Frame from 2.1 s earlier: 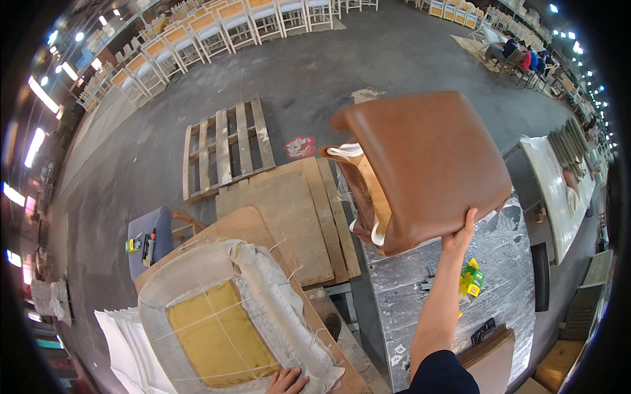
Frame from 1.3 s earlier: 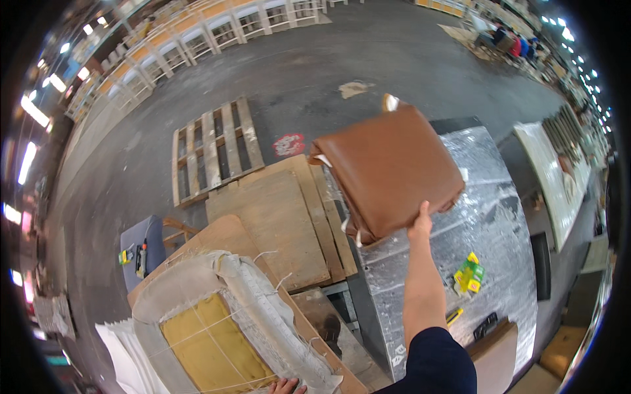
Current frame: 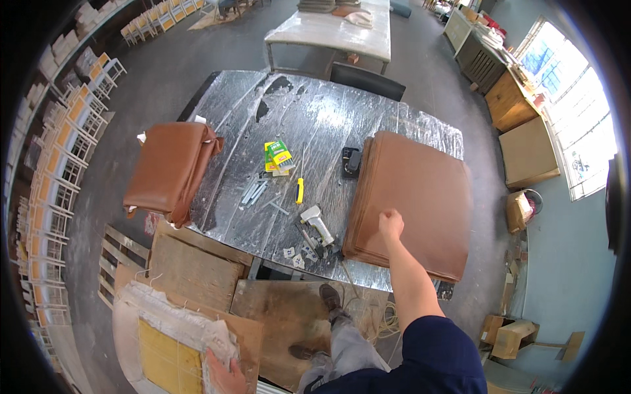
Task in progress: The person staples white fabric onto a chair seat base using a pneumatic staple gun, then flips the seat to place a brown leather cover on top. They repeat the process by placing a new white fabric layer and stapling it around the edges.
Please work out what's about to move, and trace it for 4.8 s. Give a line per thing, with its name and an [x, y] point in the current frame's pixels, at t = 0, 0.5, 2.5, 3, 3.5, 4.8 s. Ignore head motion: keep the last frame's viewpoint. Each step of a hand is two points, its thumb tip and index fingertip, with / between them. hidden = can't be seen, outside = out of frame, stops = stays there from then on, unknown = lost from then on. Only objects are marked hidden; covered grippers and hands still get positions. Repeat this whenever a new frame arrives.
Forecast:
brown leather sheet with tan backing: [416, 204] [414, 203] hidden hidden outside [163, 390]
left hand: [235, 359]/[207, 347] [237, 362]/[207, 359] outside outside outside outside
right hand: [382, 211]/[384, 209] [374, 185]/[380, 183] unknown

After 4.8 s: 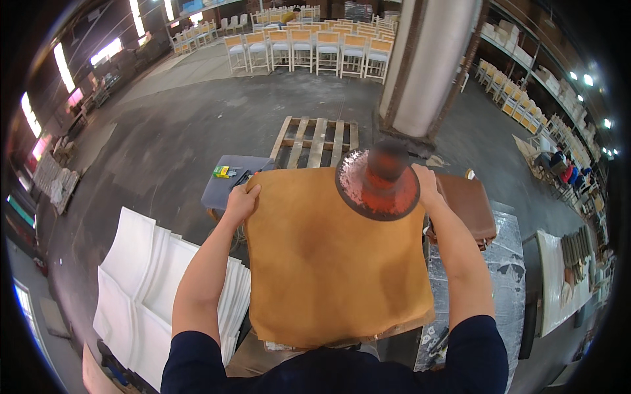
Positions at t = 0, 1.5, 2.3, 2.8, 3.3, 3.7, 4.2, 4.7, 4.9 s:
brown leather sheet with tan backing: [337, 256] [339, 264] [343, 259] [339, 259] [339, 259] [343, 256] [336, 257] [327, 259] [324, 251]
left hand: [260, 184]/[259, 185] [262, 308]/[262, 303] [264, 306]/[267, 302] [262, 304]/[267, 302] [258, 306]/[262, 305] [263, 244]/[255, 248] [257, 246]/[259, 254] [256, 250]/[252, 253] [288, 289]/[275, 273]
right hand: [404, 176]/[404, 173] [425, 292]/[427, 295] [427, 295]/[427, 296] [428, 291]/[427, 294] [424, 292]/[423, 295] [422, 234]/[425, 239] [420, 230]/[424, 232] [412, 218]/[422, 215] [366, 279]/[372, 269]

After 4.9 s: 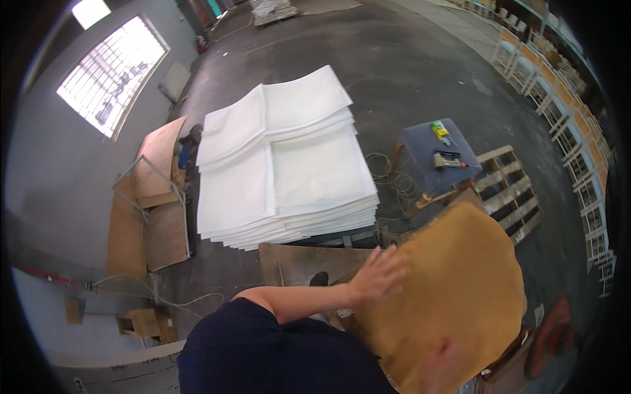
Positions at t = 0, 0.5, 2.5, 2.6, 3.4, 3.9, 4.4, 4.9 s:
brown leather sheet with tan backing: [449, 295] [457, 276] [443, 303] stops
plywood seat base with white padding: [232, 125] [232, 125] [230, 122] [225, 114] [212, 173] [313, 157] [391, 143] hidden
left hand: [400, 287]/[408, 266] [365, 293]/[380, 274] [233, 153]/[237, 137] [224, 148]/[230, 134] [200, 142]/[205, 132] [220, 65]/[234, 45] [210, 60]/[229, 22] [235, 83]/[261, 31]
right hand: [434, 345]/[445, 344] [389, 346]/[398, 346] unknown

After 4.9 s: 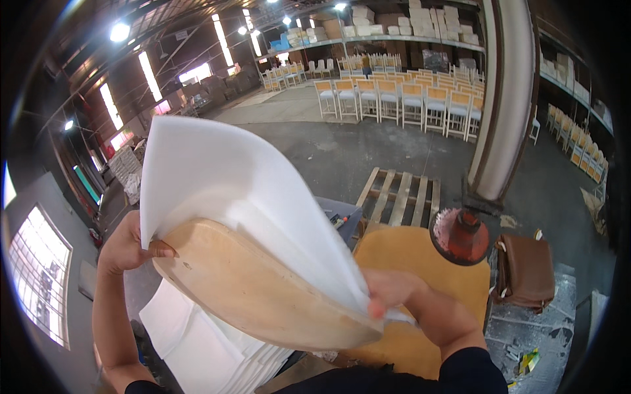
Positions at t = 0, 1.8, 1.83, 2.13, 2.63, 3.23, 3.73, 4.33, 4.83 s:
plywood seat base with white padding: [256, 276] [416, 280] [418, 282] [419, 296] stops
left hand: [175, 258]/[172, 226] [323, 280]/[348, 277] [325, 281]/[350, 279] [326, 294]/[351, 292] [333, 301]/[349, 302] [352, 321]/[344, 305] [336, 305]/[331, 297] [362, 265]/[351, 252] [364, 266]/[356, 249]
right hand: [354, 309]/[319, 280] [479, 289]/[476, 280] [482, 291]/[479, 282] [472, 301]/[467, 297] [474, 323]/[482, 306] [473, 337]/[485, 316] [471, 329]/[485, 317] [464, 294]/[475, 285] [462, 295]/[475, 286]

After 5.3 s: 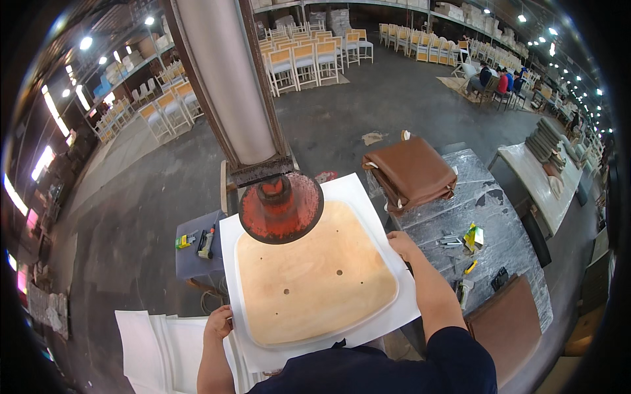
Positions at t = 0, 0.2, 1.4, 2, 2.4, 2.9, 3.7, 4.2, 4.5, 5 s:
brown leather sheet with tan backing: hidden hidden hidden [383, 229] [383, 230] [325, 250] [228, 277] [379, 235] [372, 226] [285, 201]
left hand: [236, 305]/[238, 303] [247, 312]/[251, 311] [237, 280]/[238, 287] [233, 277]/[233, 282] [232, 275]/[231, 282] [232, 276]/[229, 279] [237, 280]/[238, 286] [236, 278]/[240, 286] [240, 277]/[247, 287] [244, 279]/[245, 289]
right hand: [380, 241]/[381, 241] [386, 244]/[388, 244] [385, 239]/[389, 238] [378, 242]/[382, 245] [376, 244]/[380, 247] [379, 240]/[384, 243] [383, 238]/[391, 246] stops

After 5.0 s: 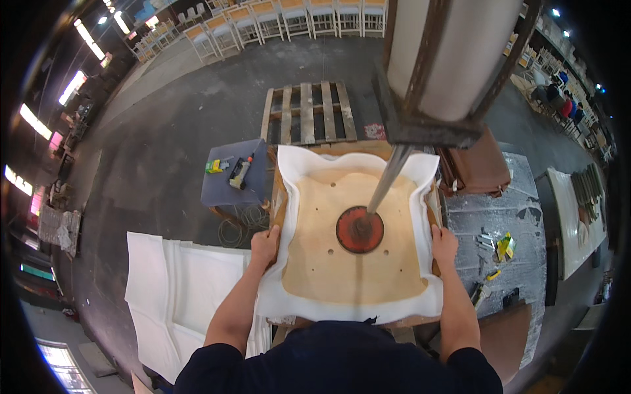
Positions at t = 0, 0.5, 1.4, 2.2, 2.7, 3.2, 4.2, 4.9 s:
brown leather sheet with tan backing: [355, 150] [379, 154] [379, 154] [379, 154] [379, 154] [379, 154] [360, 312] [362, 303]
plywood seat base with white padding: [353, 236] [349, 236] [359, 233] [351, 231] [341, 233] [357, 231] [355, 236] [355, 236]
left hand: [278, 223]/[276, 234] [283, 258]/[278, 246] [298, 276]/[302, 257] [330, 265]/[335, 244] [319, 233]/[316, 214] [325, 255]/[326, 236] [328, 299]/[339, 311] [334, 296]/[340, 314]
right hand: [433, 223]/[438, 234] [394, 239]/[398, 227] [466, 266]/[470, 254] [380, 266]/[386, 246] [376, 222]/[382, 206] [397, 249]/[403, 233] [402, 294]/[391, 307] [397, 291]/[394, 305]

